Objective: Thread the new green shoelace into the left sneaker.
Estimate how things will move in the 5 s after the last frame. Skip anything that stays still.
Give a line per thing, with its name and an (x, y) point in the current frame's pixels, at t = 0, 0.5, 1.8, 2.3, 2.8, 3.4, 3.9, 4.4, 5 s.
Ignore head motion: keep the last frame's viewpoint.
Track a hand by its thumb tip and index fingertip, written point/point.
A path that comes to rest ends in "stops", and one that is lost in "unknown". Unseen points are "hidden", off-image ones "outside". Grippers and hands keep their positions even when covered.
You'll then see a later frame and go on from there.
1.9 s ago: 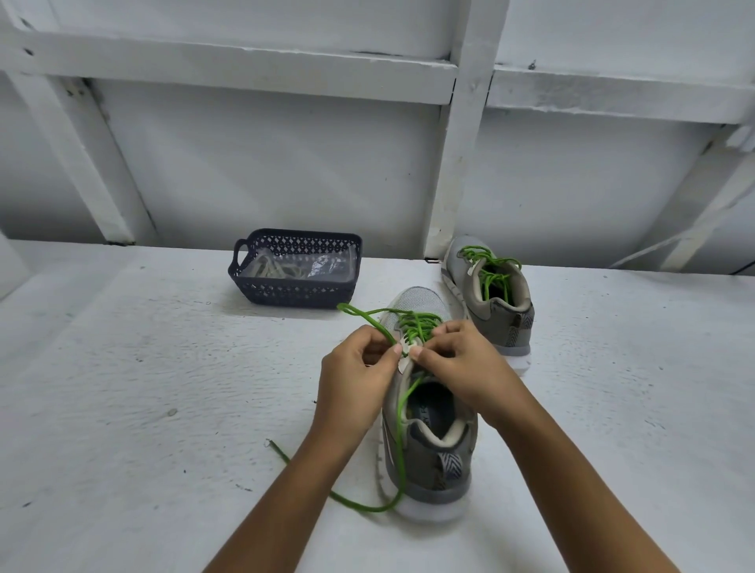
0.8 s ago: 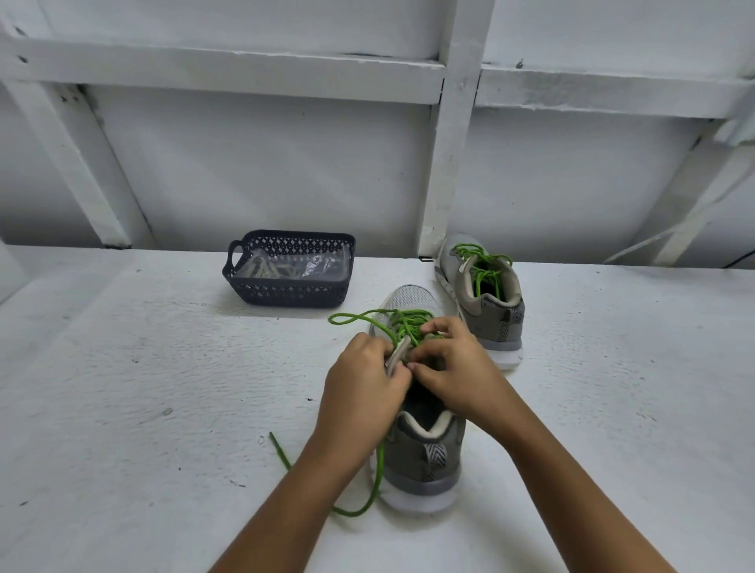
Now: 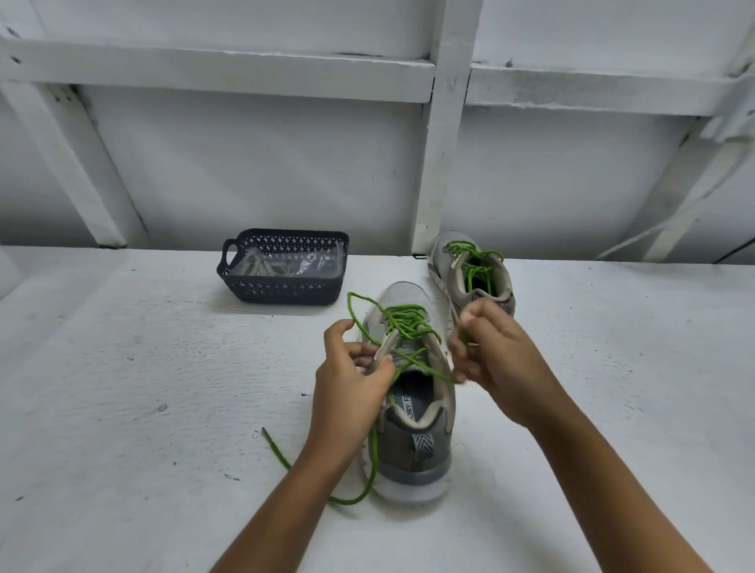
left hand: (390, 354)/(356, 314) (391, 353)/(365, 321) (381, 323)/(385, 333) (387, 331)/(394, 330) (387, 311)/(389, 322) (389, 313)/(393, 323) (384, 323)/(392, 324) (387, 315)/(392, 320) (384, 315)/(390, 319)
right hand: (460, 320)/(464, 327) (407, 340)/(405, 328) (441, 324)/(441, 334) (425, 323)/(427, 333) (430, 309)/(430, 321) (428, 313)/(427, 324) (426, 318)/(420, 330) (423, 307)/(425, 317) (424, 312)/(424, 326)

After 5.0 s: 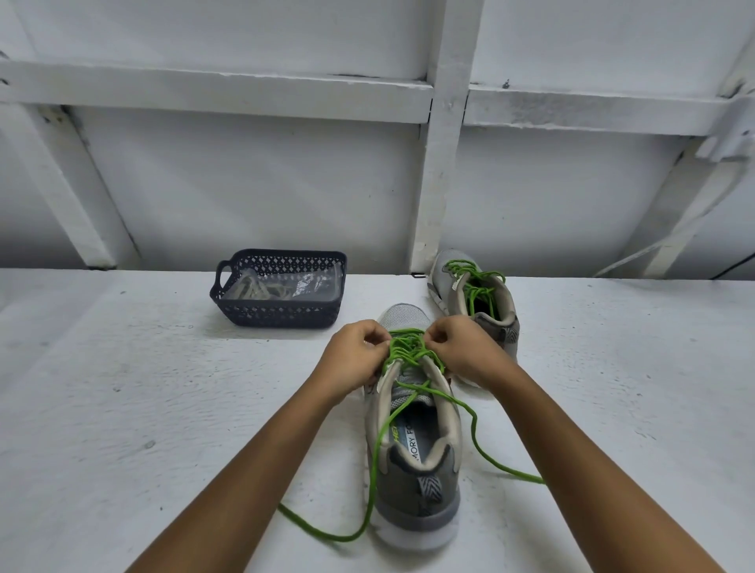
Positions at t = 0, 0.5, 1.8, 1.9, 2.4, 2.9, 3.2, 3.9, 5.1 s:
green shoelace: (407, 357) (406, 356) (406, 356) (406, 356) (407, 354) (409, 362) (409, 362) (409, 362) (425, 375)
left hand: (384, 340)/(390, 344) (379, 332)/(388, 334) (380, 330)/(385, 334) (381, 327)/(384, 332) (379, 322)/(380, 326) (408, 369)/(382, 345) (410, 379)/(382, 350) (373, 402)/(358, 373) (419, 396)/(421, 391)
right hand: (426, 336)/(426, 351) (427, 330)/(426, 336) (427, 325)/(425, 331) (427, 324)/(425, 329) (426, 320)/(426, 323) (425, 371)/(441, 348) (417, 382)/(430, 365) (454, 397)/(447, 363) (460, 404)/(437, 411)

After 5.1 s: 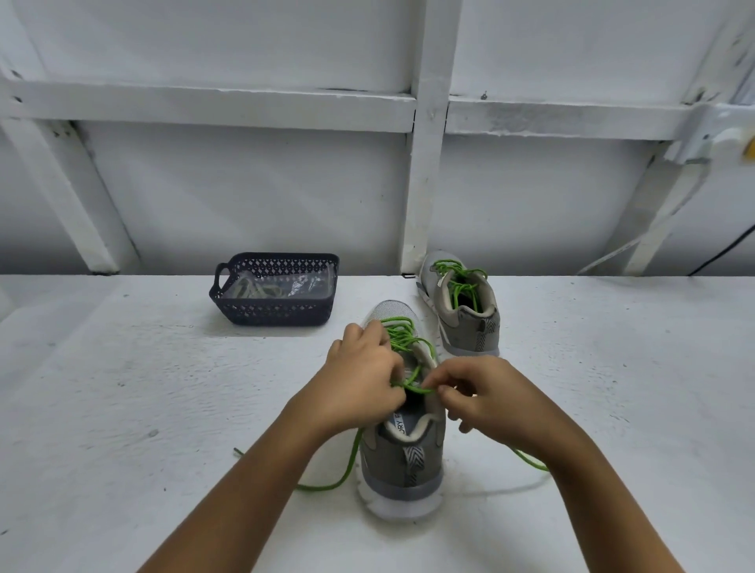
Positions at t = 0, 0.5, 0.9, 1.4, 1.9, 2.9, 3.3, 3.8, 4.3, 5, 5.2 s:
green shoelace: (408, 360) (398, 350) (399, 349) (399, 351) (403, 348) (396, 352) (394, 348) stops
left hand: (404, 381)/(406, 377) (401, 352)/(399, 357) (398, 361)/(401, 356) (400, 366)/(401, 359) (396, 361)/(394, 359) (387, 356)/(365, 329) (378, 350)/(374, 348) (364, 341)/(373, 351) (377, 345)/(382, 349) (374, 343)/(381, 344) (376, 337)/(381, 345)
right hand: (440, 386)/(419, 392) (397, 364)/(406, 364) (404, 357)/(391, 353) (406, 367)/(412, 359) (441, 298)/(421, 301) (412, 348)/(426, 329) (416, 345)/(415, 357) (428, 335)/(424, 349) (414, 338)/(416, 350) (410, 333)/(408, 343) (411, 335)/(406, 346)

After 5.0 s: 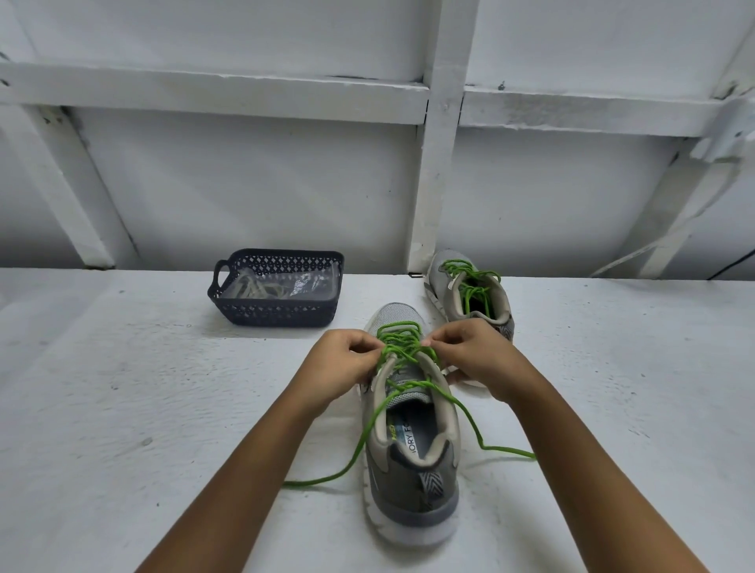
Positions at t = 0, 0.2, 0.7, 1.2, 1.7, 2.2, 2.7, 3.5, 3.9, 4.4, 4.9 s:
green shoelace: (402, 352) (403, 352) (403, 350) (401, 349) (404, 356) (404, 356) (406, 372) (410, 366) (419, 359) (419, 349) (411, 350)
left hand: (381, 350)/(389, 351) (383, 344)/(389, 352) (377, 338)/(385, 347) (381, 341)/(389, 349) (406, 364)/(377, 324) (383, 375)/(377, 350) (389, 404)/(370, 404) (383, 345)/(385, 366) (413, 349)/(425, 344) (403, 364)/(424, 352) (411, 358)/(405, 357)
right hand: (420, 340)/(418, 351) (420, 342)/(415, 354) (424, 332)/(422, 346) (415, 334)/(418, 355) (417, 368)/(436, 337) (431, 376)/(440, 355) (430, 399)/(454, 401) (465, 341)/(457, 372) (439, 344)/(423, 334) (434, 354)/(427, 331) (419, 362)/(407, 359)

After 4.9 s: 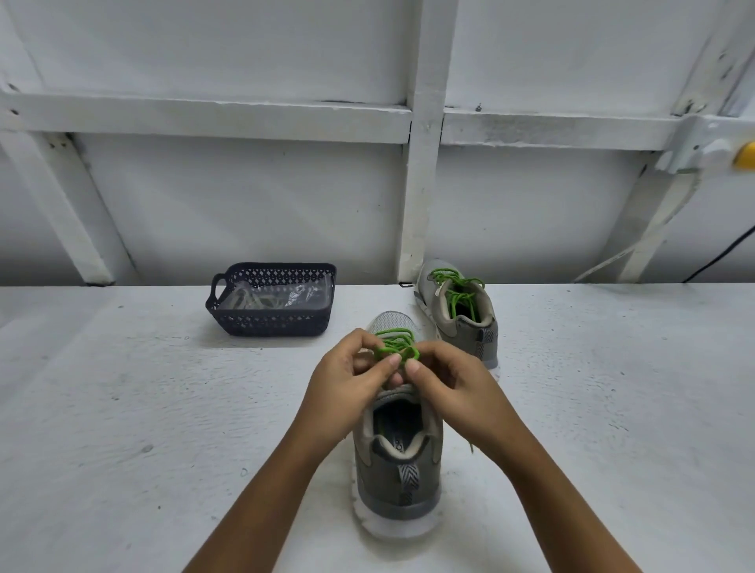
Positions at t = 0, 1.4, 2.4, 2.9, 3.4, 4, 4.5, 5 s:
gray sneaker: (398, 422) (398, 422) (398, 422) (398, 422) (398, 422) (396, 425) (396, 422) (388, 371)
green shoelace: (399, 351) (396, 360) (397, 365) (397, 370) (399, 378) (394, 379) (390, 298) (390, 298)
left hand: (399, 359)/(393, 357) (347, 354)/(342, 357) (336, 376)/(349, 376) (379, 371)/(398, 356) (423, 424)/(402, 447) (374, 371)/(376, 402) (370, 378)/(359, 360) (361, 332)/(365, 348)
right hand: (406, 361)/(395, 360) (453, 358)/(451, 371) (462, 362)/(454, 373) (406, 404)/(390, 406) (456, 354)/(440, 352) (403, 417)/(403, 430) (422, 359)/(426, 399) (407, 327)/(395, 316)

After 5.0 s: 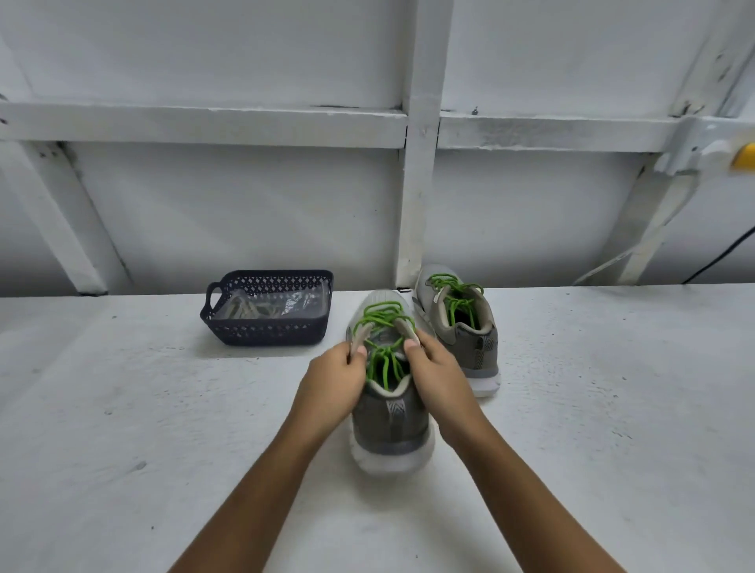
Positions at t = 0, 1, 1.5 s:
gray sneaker: (387, 380) (387, 334) (389, 331)
left hand: (359, 341)/(363, 357) (429, 382)/(355, 330) (420, 366)/(360, 322)
right hand: (406, 337)/(393, 325) (440, 350)/(506, 316) (432, 365)/(477, 338)

